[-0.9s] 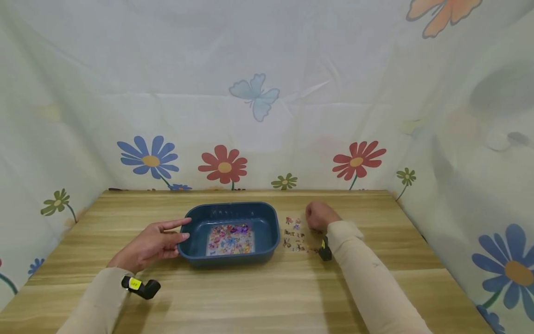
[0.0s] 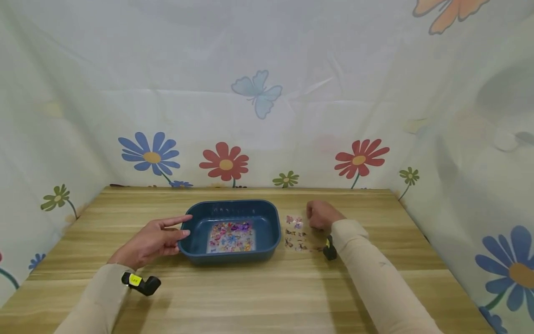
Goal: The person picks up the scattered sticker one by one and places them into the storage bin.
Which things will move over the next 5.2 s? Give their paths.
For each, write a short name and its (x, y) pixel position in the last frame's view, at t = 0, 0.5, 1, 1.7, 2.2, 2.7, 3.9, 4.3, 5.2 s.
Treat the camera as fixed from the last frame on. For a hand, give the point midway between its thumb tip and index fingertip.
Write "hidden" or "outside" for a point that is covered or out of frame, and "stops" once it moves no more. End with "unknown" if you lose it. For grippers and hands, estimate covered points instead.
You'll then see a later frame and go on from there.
transparent sticker sheet with small cartoon figures: (304, 234) (304, 234) (305, 234) (306, 232) (309, 229) (310, 226) (302, 220) (296, 220) (282, 221)
right hand: (305, 221) (302, 217) (300, 216) (304, 213) (306, 209) (308, 205) (298, 199) (293, 200) (281, 200)

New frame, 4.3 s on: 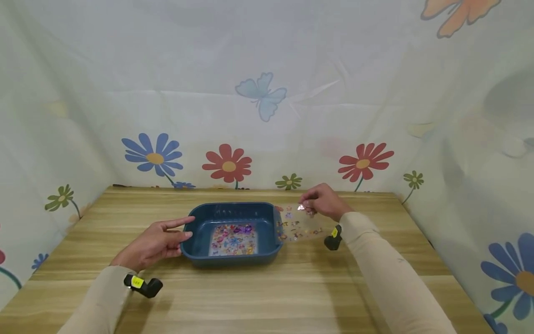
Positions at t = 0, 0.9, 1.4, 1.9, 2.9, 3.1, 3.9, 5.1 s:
transparent sticker sheet with small cartoon figures: (298, 224) (284, 224) (276, 224) (265, 225) (251, 226) (248, 227) (238, 232) (234, 236)
right hand: (295, 202) (284, 202) (277, 202) (268, 202) (255, 204) (252, 205) (243, 209) (239, 213)

